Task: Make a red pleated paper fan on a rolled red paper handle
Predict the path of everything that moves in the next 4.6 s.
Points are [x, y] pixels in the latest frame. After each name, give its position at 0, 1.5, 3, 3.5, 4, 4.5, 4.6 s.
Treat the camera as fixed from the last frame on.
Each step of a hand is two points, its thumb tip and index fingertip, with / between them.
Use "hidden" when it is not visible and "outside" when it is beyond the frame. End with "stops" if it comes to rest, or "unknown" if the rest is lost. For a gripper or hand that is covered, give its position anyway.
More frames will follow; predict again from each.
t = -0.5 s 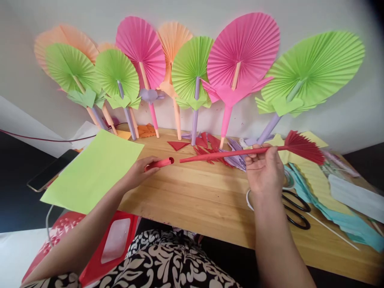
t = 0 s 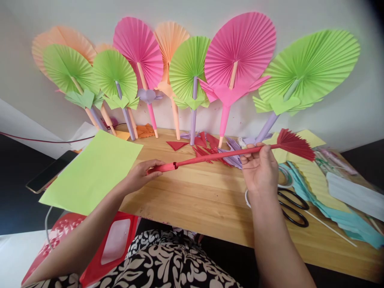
red pleated fan on rolled paper stick: [246, 151] [249, 152] [238, 157] [233, 158] [229, 153] [253, 149] [259, 151]
short red rolled paper tube: [163, 168] [169, 169] [186, 196] [191, 210] [193, 200] [190, 191] [184, 190]
left hand: [162, 171]/[164, 166] [167, 173]/[171, 167] [199, 187]/[202, 191] [210, 186]/[217, 193] [211, 177]/[216, 184] [196, 188]/[202, 187] [191, 181]/[198, 182]
right hand: [268, 145]/[258, 145] [260, 146]/[251, 147] [246, 147]/[237, 152] [239, 148]/[232, 154] [228, 153]/[221, 153] [248, 146]/[245, 151] [258, 144]/[253, 150]

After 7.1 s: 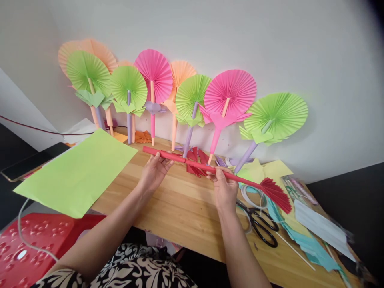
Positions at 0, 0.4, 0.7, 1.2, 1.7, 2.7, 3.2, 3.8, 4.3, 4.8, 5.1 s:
red pleated fan on rolled paper stick: [225, 174] [211, 171] [204, 164] [205, 167] [205, 168] [194, 177] [183, 170] [178, 178] [179, 203] [172, 210] [171, 209]
short red rolled paper tube: [162, 154] [164, 156] [159, 152] [159, 157] [192, 164] [204, 174] [185, 162] [174, 156] [170, 159] [179, 167] [182, 171]
left hand: [161, 152]/[162, 154] [166, 155]/[166, 157] [158, 151]/[157, 152] [166, 154]/[165, 155] [175, 174]/[177, 162] [196, 184]/[188, 187] [193, 148]/[193, 156] [177, 137]/[180, 144] [172, 138]/[177, 146] [179, 145]/[189, 154] [184, 149]/[192, 159]
right hand: [216, 169]/[216, 169] [212, 169]/[209, 167] [224, 165]/[217, 166] [219, 166]/[215, 172] [221, 165]/[216, 172] [218, 166]/[213, 170] [201, 171]/[188, 178] [173, 202]/[179, 213] [172, 221]/[181, 234] [203, 156]/[199, 161] [190, 138]/[190, 146]

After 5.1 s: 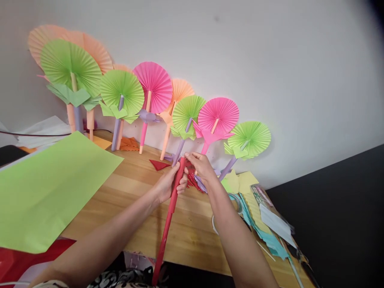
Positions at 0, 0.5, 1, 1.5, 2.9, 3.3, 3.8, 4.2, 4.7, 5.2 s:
red pleated fan on rolled paper stick: [167, 226] [166, 226] [166, 228] [168, 227] [168, 224] [169, 224] [167, 223] [171, 224] [163, 233] [153, 255]
short red rolled paper tube: [177, 184] [175, 183] [173, 185] [178, 185] [177, 188] [177, 186] [175, 187] [178, 188] [172, 192] [166, 203]
left hand: [180, 162]/[187, 172] [180, 161]/[185, 170] [179, 160]/[185, 167] [181, 164]/[190, 172] [184, 169]/[186, 174] [182, 170]/[184, 173] [174, 164]/[182, 169] [178, 168]/[178, 174] [171, 173]/[169, 179] [161, 190]/[159, 199]
right hand: [186, 152]/[184, 159] [186, 173]/[187, 181] [178, 201]/[177, 208] [197, 173]/[193, 173] [186, 178]/[185, 180] [185, 180]/[185, 182] [182, 180]/[181, 183] [184, 181]/[183, 183] [177, 186]/[177, 189] [171, 204]/[172, 206]

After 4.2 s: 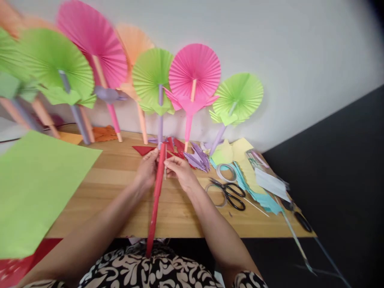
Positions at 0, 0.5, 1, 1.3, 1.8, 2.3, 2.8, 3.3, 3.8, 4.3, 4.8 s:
red pleated fan on rolled paper stick: [155, 206] [145, 217] [134, 241] [131, 247] [133, 247] [135, 247] [141, 243] [145, 233] [140, 219] [137, 190] [144, 191]
short red rolled paper tube: [160, 170] [151, 176] [142, 189] [138, 194] [142, 194] [143, 194] [150, 190] [153, 187] [147, 177] [148, 155] [166, 157]
left hand: [158, 149]/[158, 156] [146, 156]/[147, 163] [136, 176]/[134, 186] [135, 183]/[136, 187] [137, 190]/[136, 193] [140, 199]/[138, 206] [147, 203]/[146, 208] [150, 202]/[145, 212] [147, 193]/[144, 199] [137, 170]/[141, 161] [158, 175]/[157, 172]
right hand: [163, 162]/[165, 164] [153, 169]/[157, 172] [143, 191]/[149, 191] [149, 190]/[155, 188] [142, 201]/[149, 195] [142, 206]/[147, 187] [148, 204]/[149, 195] [151, 200]/[151, 196] [145, 186]/[145, 185] [147, 159]/[151, 156] [159, 168]/[164, 162]

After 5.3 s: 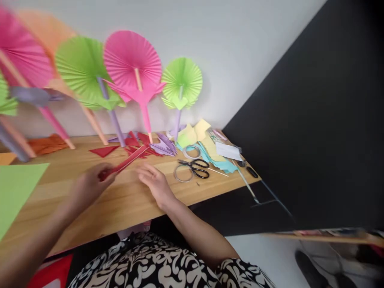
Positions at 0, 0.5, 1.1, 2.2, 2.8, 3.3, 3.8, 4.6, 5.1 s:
red pleated fan on rolled paper stick: [102, 178] [104, 183] [108, 183] [102, 185] [93, 189] [89, 191] [90, 187] stops
short red rolled paper tube: [129, 161] [131, 174] [131, 172] [130, 173] [129, 174] [126, 175] [112, 176] stops
yellow pleated paper sheet: hidden hidden hidden hidden hidden hidden [193, 161] [167, 182] [195, 188]
yellow pleated paper sheet: [211, 148] [211, 148] [211, 148] [213, 151] [223, 144] [234, 137] [208, 149] [220, 142] [208, 147]
left hand: [118, 173]/[117, 172] [117, 181]/[117, 180] [118, 180]/[117, 179] [119, 179]/[118, 179] [117, 179]/[118, 178] [115, 179]/[116, 177] [157, 186]/[158, 169] [171, 197]/[175, 198] [182, 190]/[186, 183]
right hand: [139, 176]/[141, 165] [231, 159]/[227, 149] [216, 152]/[216, 143] [220, 151]/[218, 153] [240, 142]/[236, 136] [266, 140]/[254, 133] [229, 153]/[216, 148] [236, 153]/[235, 143] [214, 185]/[204, 177]

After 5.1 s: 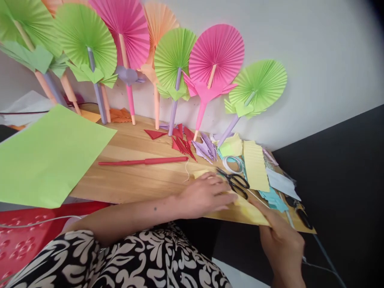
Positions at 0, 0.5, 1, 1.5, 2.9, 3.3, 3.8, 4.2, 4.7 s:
short red rolled paper tube: [166, 160] [166, 160] [166, 160] [166, 160] [166, 160] [166, 160] [166, 160] [163, 159] [172, 150]
yellow pleated paper sheet: [237, 206] [230, 211] [202, 176] [173, 191] [178, 185] [180, 188] [274, 174] stops
left hand: [226, 203]/[229, 197] [190, 181]/[199, 189] [160, 164]/[177, 170] [161, 170]/[158, 176] [156, 162]/[158, 171] [164, 164]/[160, 173] [146, 158]/[149, 154] [147, 161]/[151, 160] [151, 159]/[158, 156]
right hand: [260, 213]/[249, 199] [251, 205]/[245, 203] [227, 191]/[225, 192] [215, 194]/[202, 182] [157, 219]/[156, 218] [197, 183]/[198, 167] [281, 163]/[286, 153] [218, 182]/[215, 174] [172, 168]/[170, 158]

